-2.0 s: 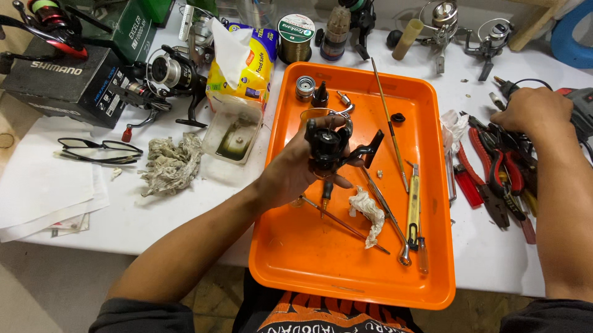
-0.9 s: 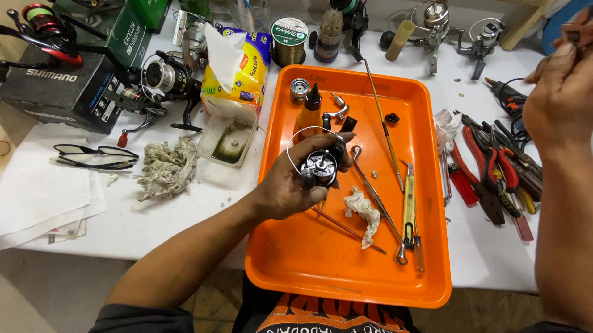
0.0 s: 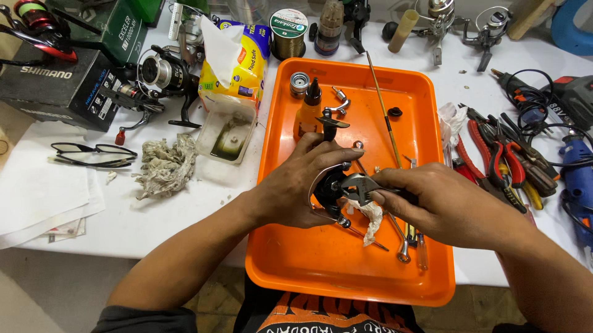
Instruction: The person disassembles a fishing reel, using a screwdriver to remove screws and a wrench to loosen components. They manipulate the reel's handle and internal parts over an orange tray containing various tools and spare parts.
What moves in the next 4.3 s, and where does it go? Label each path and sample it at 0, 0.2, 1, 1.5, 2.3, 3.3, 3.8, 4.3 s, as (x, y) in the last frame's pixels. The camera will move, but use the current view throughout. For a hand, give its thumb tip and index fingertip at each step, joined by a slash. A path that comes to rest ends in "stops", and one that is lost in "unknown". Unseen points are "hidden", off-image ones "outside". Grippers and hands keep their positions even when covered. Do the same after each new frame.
black spinning reel body: (331, 180) (332, 182) (334, 182) (323, 170) (327, 169) (375, 217) (370, 208) (370, 208)
adjustable wrench: (382, 191) (382, 191) (380, 187) (403, 171) (412, 133) (424, 144) (415, 145) (414, 139)
left hand: (347, 212)/(355, 155) (349, 216)/(360, 158) (342, 215)/(360, 156) (337, 204)/(355, 147) (343, 227)/(348, 145) (376, 258)/(395, 192) (389, 149)/(387, 152) (260, 91)/(260, 99)
right hand: (374, 200)/(388, 205) (367, 204)/(385, 202) (367, 199)/(388, 200) (388, 187)/(405, 193) (405, 151)/(393, 127) (402, 163)/(404, 136) (391, 164)/(397, 142) (391, 156)/(398, 137)

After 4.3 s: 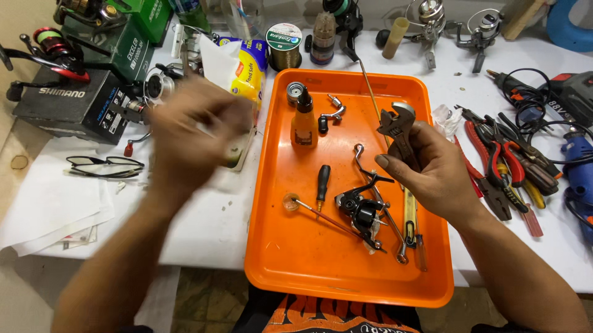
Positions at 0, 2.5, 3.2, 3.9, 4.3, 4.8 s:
black spinning reel body: (360, 210) (360, 210) (367, 212) (365, 189) (331, 191) (327, 190)
adjustable wrench: (401, 142) (413, 141) (415, 154) (444, 155) (395, 203) (374, 198)
left hand: (248, 103)/(248, 109) (59, 119)/(99, 75) (356, 230)/(380, 197) (357, 217)/(378, 170) (329, 216)/(345, 171) (338, 222)/(346, 174)
right hand: (380, 159)/(386, 141) (396, 153)/(393, 130) (409, 162)/(401, 147) (451, 156)/(432, 148) (389, 214)/(385, 211) (369, 207)/(376, 208)

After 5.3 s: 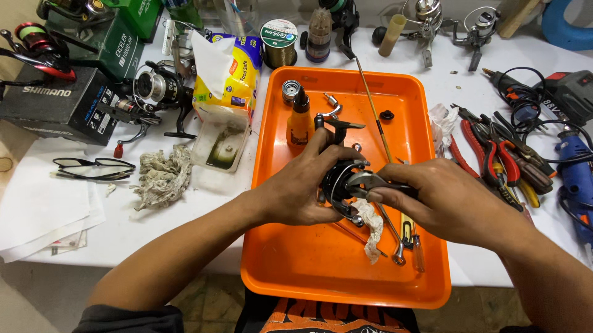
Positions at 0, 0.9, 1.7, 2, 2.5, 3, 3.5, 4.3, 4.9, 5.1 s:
black spinning reel body: (341, 179) (338, 187) (338, 187) (336, 186) (334, 185) (334, 187) (335, 188) (315, 168) (316, 181) (322, 185)
adjustable wrench: (385, 187) (375, 196) (373, 196) (374, 194) (374, 194) (370, 194) (372, 196) (374, 188) (373, 199) (381, 188)
left hand: (344, 209)/(362, 157) (342, 214)/(356, 169) (345, 215)/(353, 168) (345, 215)/(351, 169) (338, 211)/(347, 168) (343, 216)/(351, 168) (346, 216)/(354, 170) (344, 198)/(330, 139) (344, 215)/(336, 159) (349, 215)/(344, 162)
right hand: (373, 200)/(389, 198) (367, 202)/(364, 196) (369, 197)/(370, 202) (371, 198)/(367, 200) (368, 195)/(368, 201) (369, 194)/(370, 202) (367, 200)/(361, 206) (369, 196)/(354, 199) (372, 200)/(355, 203) (377, 190)/(365, 196)

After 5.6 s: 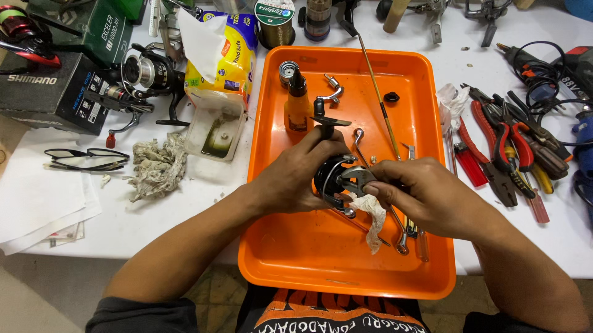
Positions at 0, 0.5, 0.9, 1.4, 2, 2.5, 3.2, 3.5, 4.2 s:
left hand: (349, 202)/(351, 152) (343, 200)/(351, 153) (337, 200)/(351, 154) (340, 201)/(350, 156) (342, 201)/(350, 157) (340, 197)/(348, 155) (326, 156)/(334, 146) (331, 154)/(339, 142) (341, 191)/(347, 154)
right hand: (369, 190)/(375, 194) (368, 194)/(372, 195) (370, 191)/(370, 194) (369, 193)/(378, 193) (368, 183)/(373, 192) (366, 184)/(366, 195) (360, 185)/(355, 196) (369, 183)/(360, 190) (367, 186)/(363, 187)

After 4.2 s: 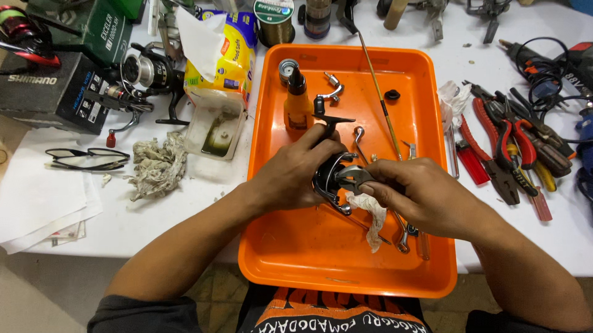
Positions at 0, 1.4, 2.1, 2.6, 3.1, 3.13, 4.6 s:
adjustable wrench: (372, 182) (368, 183) (365, 188) (366, 190) (362, 194) (362, 194) (358, 192)
left hand: (340, 190)/(346, 152) (327, 189)/(340, 158) (324, 188)/(344, 156) (330, 191)/(348, 160) (326, 184)/(339, 160) (326, 183)/(339, 160) (326, 157)/(328, 154)
right hand: (367, 185)/(362, 186) (358, 184)/(362, 191) (354, 187)/(363, 202) (356, 193)/(360, 204) (355, 191)/(362, 211) (354, 191)/(362, 211) (348, 191)/(354, 213)

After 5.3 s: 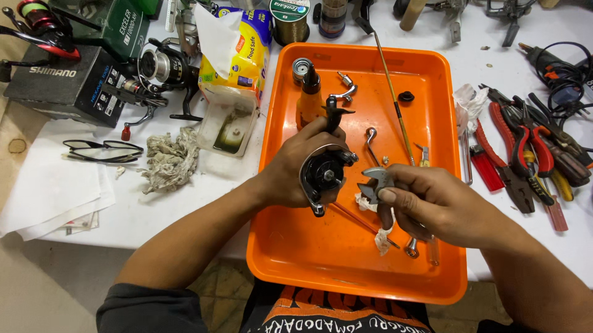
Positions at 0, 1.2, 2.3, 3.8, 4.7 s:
black spinning reel body: (324, 169) (336, 174) (333, 172) (331, 174) (317, 169)
adjustable wrench: (392, 199) (372, 192) (369, 190) (367, 195) (384, 190)
left hand: (344, 183)/(347, 155) (347, 176)/(351, 152) (335, 162)/(346, 149) (340, 160)/(344, 149) (351, 180)/(345, 148)
right hand: (381, 194)/(379, 210) (367, 192)/(360, 201) (364, 187)/(372, 205) (361, 193)/(353, 211) (372, 197)/(363, 194)

